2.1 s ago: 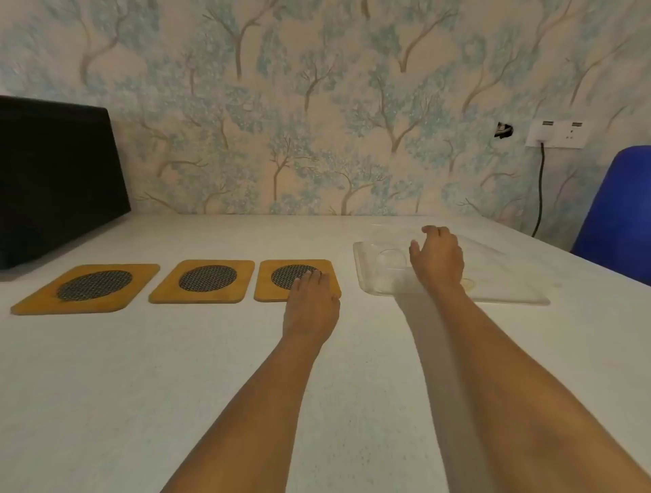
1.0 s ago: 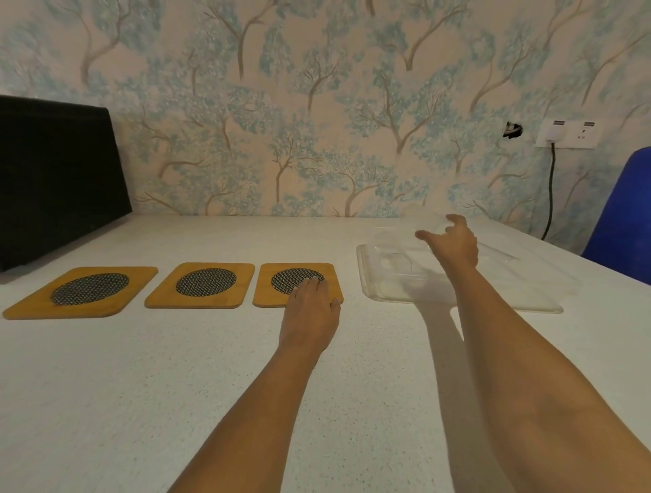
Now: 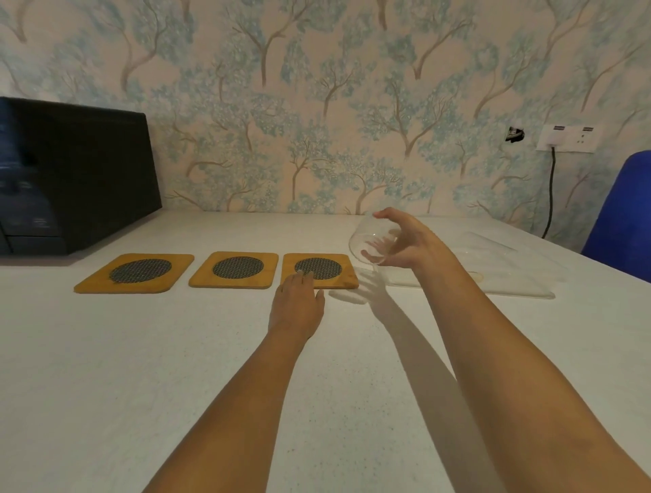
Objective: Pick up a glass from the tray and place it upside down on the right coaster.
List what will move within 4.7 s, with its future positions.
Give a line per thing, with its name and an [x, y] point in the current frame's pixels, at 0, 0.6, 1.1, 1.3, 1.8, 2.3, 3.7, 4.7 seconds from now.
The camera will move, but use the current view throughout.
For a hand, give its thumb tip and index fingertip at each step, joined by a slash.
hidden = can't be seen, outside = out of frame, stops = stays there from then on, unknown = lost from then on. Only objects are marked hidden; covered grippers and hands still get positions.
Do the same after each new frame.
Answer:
clear drinking glass: [374, 236] [345, 230] [339, 221] [316, 225] [314, 224] [317, 232] [322, 241] [321, 242]
left hand: [320, 286]/[308, 266] [336, 272]/[311, 225] [349, 247]/[317, 214] [341, 231]/[302, 216] [335, 232]/[301, 220] [336, 238]/[301, 213] [342, 234]/[308, 220] [340, 243]/[306, 230]
right hand: [369, 217]/[375, 224] [329, 219]/[350, 221] [339, 180]/[352, 189] [374, 231]/[378, 233] [367, 281]/[371, 285] stops

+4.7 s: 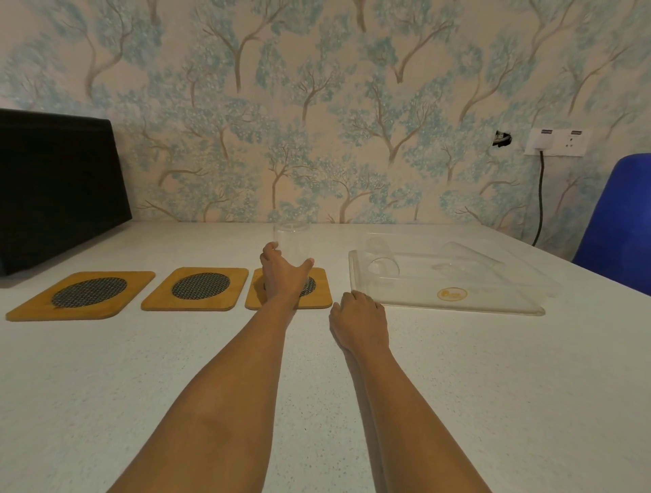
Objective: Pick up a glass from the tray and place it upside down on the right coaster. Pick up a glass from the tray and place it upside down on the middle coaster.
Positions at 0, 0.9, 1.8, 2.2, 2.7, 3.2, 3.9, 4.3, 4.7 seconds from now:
clear drinking glass: [468, 260] [468, 260] [468, 260] [467, 261] [483, 255] [480, 226] [392, 235] [304, 229] [243, 229]
left hand: [312, 257]/[275, 244] [356, 284]/[350, 262] [354, 302]/[351, 290] [352, 300]/[351, 289] [352, 297]/[353, 297] [349, 304]/[343, 287] [269, 325]/[265, 306] [210, 327]/[203, 307] [184, 317]/[174, 295]
right hand: [339, 299]/[346, 300] [391, 276]/[390, 260] [475, 263]/[485, 252] [465, 277]/[484, 258] [461, 256]/[491, 239] [486, 210]/[459, 236] [380, 219]/[376, 229] [287, 211]/[307, 220] [221, 217]/[264, 222]

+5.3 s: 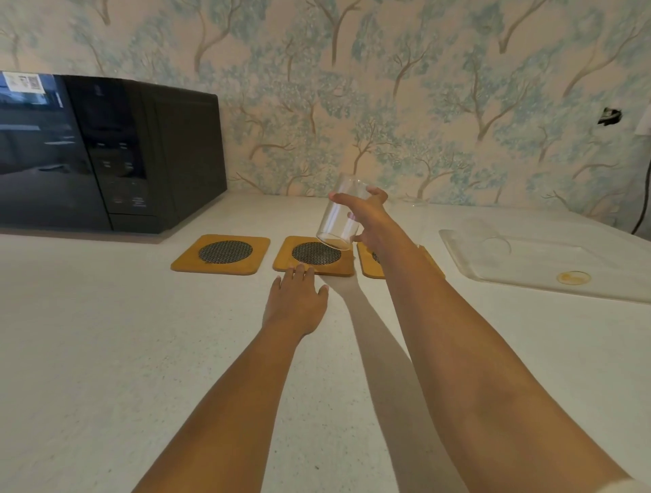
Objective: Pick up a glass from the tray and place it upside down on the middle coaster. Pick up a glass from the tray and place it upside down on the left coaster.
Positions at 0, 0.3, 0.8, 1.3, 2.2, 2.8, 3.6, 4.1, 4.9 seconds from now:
clear drinking glass: [344, 213] [331, 220] [323, 225] [320, 227] stops
clear drinking glass: [486, 238] [486, 238] [486, 238] [486, 238] [486, 238] [486, 238] [486, 238] [481, 244] [516, 204]
left hand: [324, 283]/[310, 261] [323, 283]/[309, 260] [324, 279]/[309, 260] [324, 280]/[310, 262] [323, 281]/[308, 262] [336, 282]/[329, 264] [454, 277]/[438, 261] [454, 277]/[438, 263] [450, 286]/[435, 270]
right hand: [330, 196]/[364, 192] [312, 203]/[344, 195] [300, 212]/[332, 201] [295, 214]/[333, 198] [305, 231]/[340, 203] [441, 202]/[444, 198] [480, 224]/[492, 231] [467, 228]/[479, 235] [505, 197]/[505, 199]

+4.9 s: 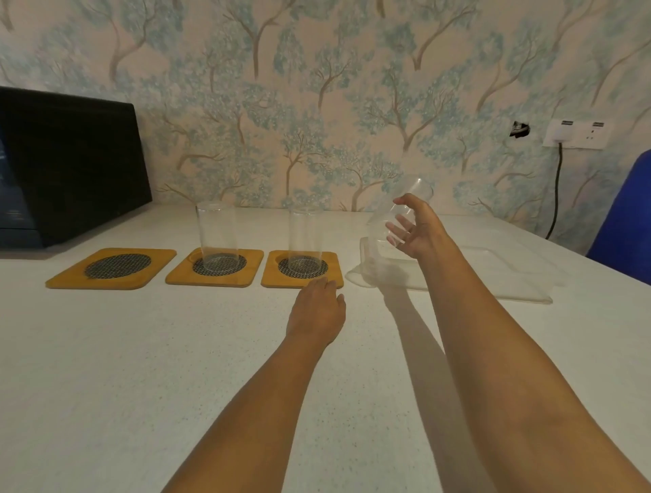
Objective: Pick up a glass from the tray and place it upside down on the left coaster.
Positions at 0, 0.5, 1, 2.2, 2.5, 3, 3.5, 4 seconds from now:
clear drinking glass: [401, 210] [325, 219] [216, 209] [122, 229] [113, 234] stops
left hand: [341, 292]/[332, 277] [281, 308]/[273, 288] [168, 310]/[164, 295] [128, 294]/[126, 281] [118, 301]/[119, 279] [116, 309]/[115, 276] [114, 294]/[113, 273] [114, 292]/[118, 275]
right hand: [389, 204]/[396, 206] [312, 200]/[334, 199] [215, 193]/[227, 188] [102, 213]/[148, 203] [89, 222]/[134, 204] [83, 221]/[131, 205] [85, 233]/[141, 208] [90, 241]/[140, 213]

